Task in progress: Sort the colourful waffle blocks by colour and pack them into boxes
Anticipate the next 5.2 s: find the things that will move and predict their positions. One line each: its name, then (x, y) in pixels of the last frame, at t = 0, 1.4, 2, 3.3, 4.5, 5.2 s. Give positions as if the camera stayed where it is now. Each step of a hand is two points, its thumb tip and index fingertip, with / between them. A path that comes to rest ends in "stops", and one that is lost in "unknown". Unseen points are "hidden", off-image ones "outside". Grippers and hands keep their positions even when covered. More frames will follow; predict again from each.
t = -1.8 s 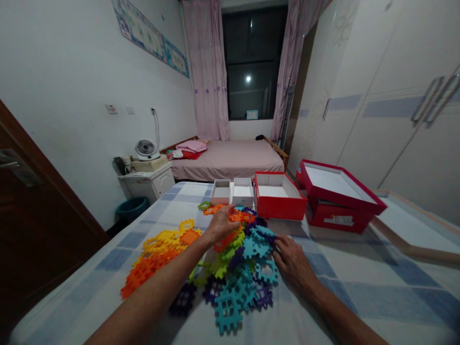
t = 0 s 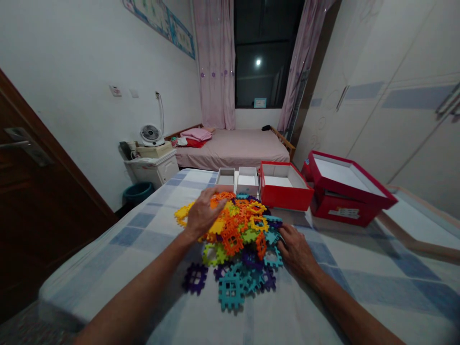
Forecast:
pile of colourful waffle blocks: (231, 243) (240, 246) (240, 247) (244, 250) (257, 248) (258, 247)
left hand: (224, 201)/(219, 188) (256, 202)/(256, 205) (217, 193)/(215, 189) (213, 309)/(216, 241) (247, 196)/(247, 197) (228, 221)/(228, 208)
right hand: (280, 239)/(274, 235) (295, 234)/(291, 231) (292, 230)/(289, 225) (292, 226)/(288, 212) (292, 225)/(284, 217) (292, 224)/(285, 216)

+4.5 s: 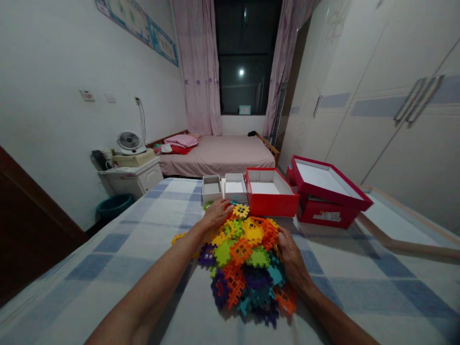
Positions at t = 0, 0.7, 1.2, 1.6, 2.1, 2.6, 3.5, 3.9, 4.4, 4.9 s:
pile of colourful waffle blocks: (244, 261) (245, 261) (247, 264) (240, 267) (233, 264) (233, 269) (236, 274) stops
bunch of orange waffle blocks: hidden hidden hidden hidden hidden (277, 240) (279, 245) (282, 243) (278, 245) (335, 246)
left hand: (232, 205)/(232, 206) (211, 235)/(212, 220) unknown
right hand: (278, 235)/(270, 225) (278, 233)/(271, 224) (280, 232)/(275, 224) (279, 233)/(272, 224) (253, 244)/(251, 226) (272, 298)/(263, 281) (293, 241)/(292, 240) (300, 234)/(294, 239) (281, 245)/(278, 241) (342, 237)/(347, 230)

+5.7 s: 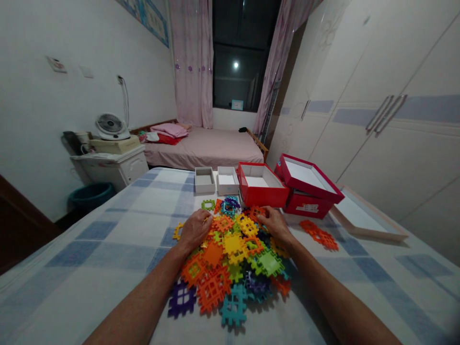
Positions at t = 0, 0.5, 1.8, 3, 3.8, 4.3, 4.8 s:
few orange waffle blocks: (254, 213) (253, 243) (332, 230) (332, 230) (332, 230) hidden hidden
small stack of orange waffle blocks: hidden hidden (251, 212) (287, 287) (245, 229) (312, 223) hidden
left hand: (211, 215)/(213, 221) (211, 217)/(213, 222) (216, 218)/(216, 218) (222, 224)/(220, 225) (231, 222)/(233, 219) (190, 204)/(194, 205) (195, 207)/(199, 209)
right hand: (259, 215)/(259, 211) (257, 241)/(256, 240) (249, 217)/(252, 214) (294, 288)/(281, 276) (251, 231)/(244, 223) (319, 218)/(315, 212) (208, 315)/(197, 254)

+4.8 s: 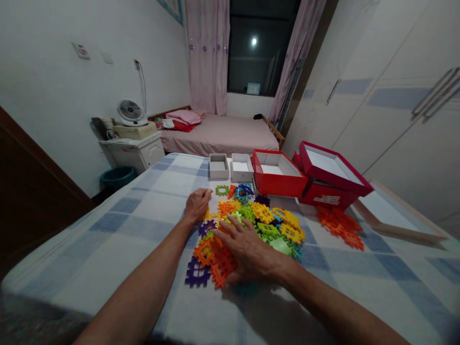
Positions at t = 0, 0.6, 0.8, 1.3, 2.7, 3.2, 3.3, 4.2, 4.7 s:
pile of colourful waffle blocks: (248, 232) (238, 236) stops
handful of orange waffle blocks: (222, 264) (227, 246) (225, 248) (225, 233) (236, 240) (260, 211) (255, 211) (235, 220) (234, 217)
left hand: (210, 190)/(213, 193) (210, 191)/(213, 194) (210, 191)/(213, 195) (211, 191)/(213, 195) (229, 204)/(229, 203) (223, 205)/(228, 202) (225, 205)/(227, 201) (231, 209)/(233, 197) (219, 198)/(220, 194)
right hand: (222, 286)/(212, 233) (250, 221)/(244, 214) (230, 261)/(222, 229) (231, 238)/(220, 231) (236, 248)/(239, 241) (266, 210)/(265, 214) (258, 211)/(257, 212) (238, 223)/(239, 220) (239, 226)/(240, 218)

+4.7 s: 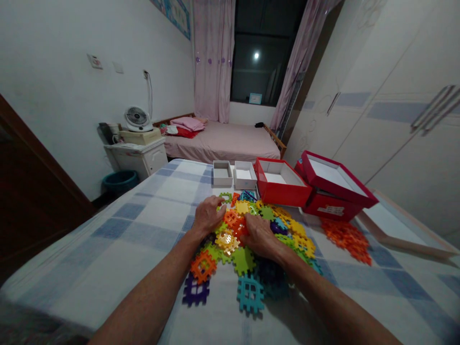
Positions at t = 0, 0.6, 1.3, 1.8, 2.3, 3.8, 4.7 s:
handful of orange waffle blocks: (238, 226) (237, 227) (249, 218) (258, 213) (332, 228) (322, 230) hidden
orange window waffle block: (203, 266) (203, 266) (203, 266) (203, 266) (203, 266) (199, 281) hidden
left hand: (222, 206)/(224, 202) (231, 217)/(232, 205) (228, 202)/(228, 200) (243, 210)/(244, 205) (212, 197)/(214, 196) (213, 198)/(217, 202) (215, 199)/(216, 201)
right hand: (243, 235)/(244, 227) (239, 243)/(242, 230) (239, 222)/(240, 220) (251, 215)/(254, 208) (328, 215)/(335, 208) (204, 281)/(202, 284) (306, 229)/(302, 222)

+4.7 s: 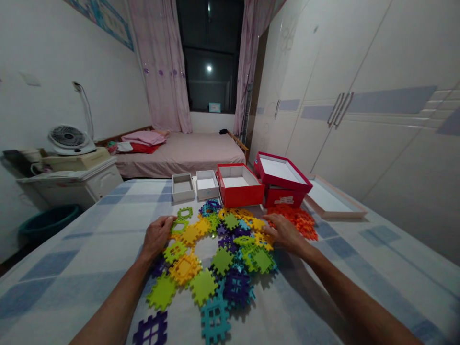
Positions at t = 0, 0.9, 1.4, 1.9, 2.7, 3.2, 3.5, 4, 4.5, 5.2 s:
bunch of yellow waffle blocks: (262, 237) (258, 240) (260, 220) (254, 218) (245, 215) (252, 210) (326, 214) (359, 233) stops
right hand: (264, 225)/(261, 219) (258, 240)/(260, 241) (263, 220)/(260, 217) unknown

